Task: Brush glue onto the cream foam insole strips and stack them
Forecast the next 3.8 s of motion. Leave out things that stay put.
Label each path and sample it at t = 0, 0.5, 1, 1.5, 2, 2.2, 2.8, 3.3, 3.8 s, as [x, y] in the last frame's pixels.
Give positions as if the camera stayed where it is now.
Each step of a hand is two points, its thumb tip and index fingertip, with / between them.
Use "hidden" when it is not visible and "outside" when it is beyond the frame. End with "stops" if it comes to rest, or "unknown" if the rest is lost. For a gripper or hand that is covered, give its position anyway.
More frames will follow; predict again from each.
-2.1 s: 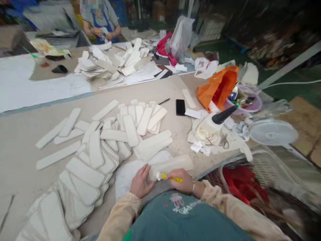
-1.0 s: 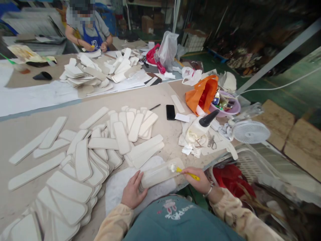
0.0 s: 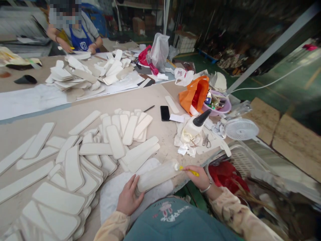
yellow glue brush: [188, 170] [167, 187] [160, 185] [161, 179] [165, 183] [172, 178] [179, 179] [193, 170] [206, 174]
left hand: [141, 192]/[139, 177] [141, 192]/[139, 177] [142, 193]/[139, 177] [141, 192]/[139, 176] [142, 192]/[139, 176] [142, 192]/[139, 176] [141, 194]/[137, 178] [132, 182]/[130, 174] [135, 152]/[135, 150]
right hand: [186, 172]/[182, 172] [169, 192]/[165, 192] [162, 188]/[157, 190] [162, 181]/[157, 182] [166, 185]/[161, 186] [173, 181]/[168, 181] [180, 182]/[174, 182] [194, 174]/[189, 170] [202, 176]/[200, 176]

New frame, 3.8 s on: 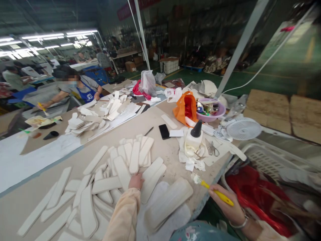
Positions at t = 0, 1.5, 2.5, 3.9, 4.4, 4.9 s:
yellow glue brush: [215, 191] [196, 188] [186, 180] [176, 179] [183, 176] [192, 176]
beige rounded insole strip: [169, 202] [169, 202] hidden [153, 202] hidden hidden
cream foam strip: [153, 181] [176, 214] [169, 201] [152, 196] [150, 194] [159, 193]
left hand: [143, 179]/[143, 176] [158, 235]/[153, 231] [151, 216]/[148, 215] [136, 197]/[134, 194] [111, 192]/[111, 188] [127, 193]/[123, 189]
right hand: [211, 194]/[210, 194] [193, 194]/[197, 193] [184, 184]/[185, 185] [175, 194]/[177, 184] [178, 184]/[184, 179] [188, 185]/[192, 178]

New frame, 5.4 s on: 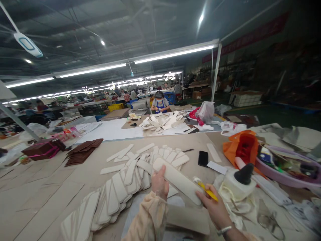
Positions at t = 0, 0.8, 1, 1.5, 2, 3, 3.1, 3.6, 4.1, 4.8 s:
yellow glue brush: [207, 189] [210, 193] [210, 194] [207, 195] [204, 196] [197, 203] [186, 208] [192, 210] [210, 211] [206, 209]
cream foam strip: [178, 181] [177, 181] [178, 182] [178, 184] [181, 191] [179, 210] [177, 210] [179, 209] [182, 210] [169, 194]
left hand: [164, 166]/[162, 164] [163, 168]/[161, 164] [163, 168]/[161, 165] [174, 176]/[175, 172] [179, 182]/[181, 180] [164, 210]/[162, 216] [163, 209]/[162, 216] [164, 208]/[162, 216] [162, 208]/[160, 214] [157, 192]/[155, 197]
right hand: [199, 192]/[205, 193] [200, 194]/[207, 195] [200, 195]/[208, 196] [199, 197]/[207, 198] [195, 199]/[202, 198] [194, 210]/[192, 209] [184, 216]/[183, 214] [187, 221]/[188, 214] [204, 211]/[207, 213] [199, 215]/[205, 214]

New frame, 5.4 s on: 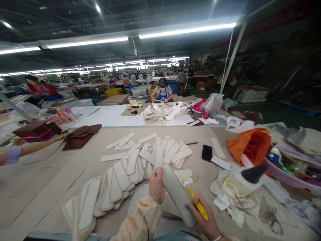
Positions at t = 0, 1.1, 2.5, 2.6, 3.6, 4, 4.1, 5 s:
yellow glue brush: [198, 204] [222, 214] [248, 192] [246, 195] [181, 205] [190, 207] [197, 208] [180, 207]
cream foam strip: [178, 195] [158, 154] stops
left hand: [162, 169]/[163, 170] [159, 149]/[156, 146] [166, 213]/[167, 195] stops
right hand: [189, 205]/[196, 207] [213, 212]/[215, 216] [243, 187]/[241, 190] [243, 191]/[241, 194] [181, 206]/[179, 207] [189, 205]/[186, 208] [197, 207]/[195, 209] [179, 206]/[177, 208]

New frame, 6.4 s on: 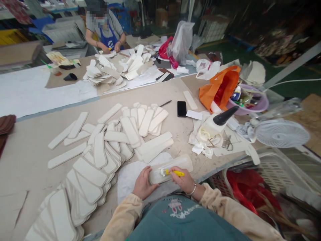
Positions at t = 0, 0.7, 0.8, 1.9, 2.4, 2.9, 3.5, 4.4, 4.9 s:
yellow glue brush: [173, 172] [191, 166] [202, 163] [175, 177] [185, 170] [204, 165] [228, 175] [225, 166] [205, 169]
cream foam strip: [159, 150] [159, 150] [159, 150] [159, 150] [159, 150] [159, 150] [158, 150] [163, 150] [177, 181]
right hand: [172, 173]/[170, 175] [190, 165]/[188, 166] [200, 163]/[197, 163] [175, 178]/[172, 178] [184, 170]/[182, 170] [204, 164]/[200, 163] [224, 175]/[220, 170] [219, 169]/[217, 166] [198, 174]/[203, 172]

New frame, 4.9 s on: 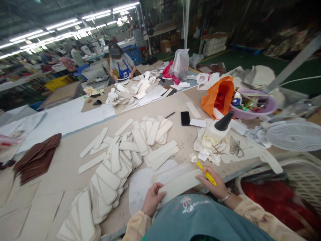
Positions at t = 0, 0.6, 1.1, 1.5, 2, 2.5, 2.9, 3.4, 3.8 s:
yellow glue brush: [205, 172] [192, 164] [192, 164] [193, 162] [195, 160] [183, 159] [191, 162] [200, 165] [204, 166]
beige rounded insole strip: [173, 175] hidden hidden hidden hidden [163, 167] hidden hidden hidden
cream foam strip: [181, 185] [172, 175] [173, 175] [173, 175] [175, 174] [163, 161] [163, 160] [169, 164] [172, 163]
left hand: [166, 193]/[164, 190] [155, 181]/[152, 177] [155, 182]/[154, 180] [155, 181]/[153, 180] [157, 180]/[155, 179] [150, 156]/[149, 156] [140, 148]/[139, 146] [150, 151]/[149, 149] [154, 152]/[151, 149]
right hand: [199, 177]/[204, 175] [189, 168]/[191, 167] [189, 168]/[190, 167] [190, 167]/[191, 165] [192, 166]/[193, 163] [180, 169]/[185, 163] [184, 166]/[190, 164] [193, 169]/[199, 167] [198, 170]/[204, 167]

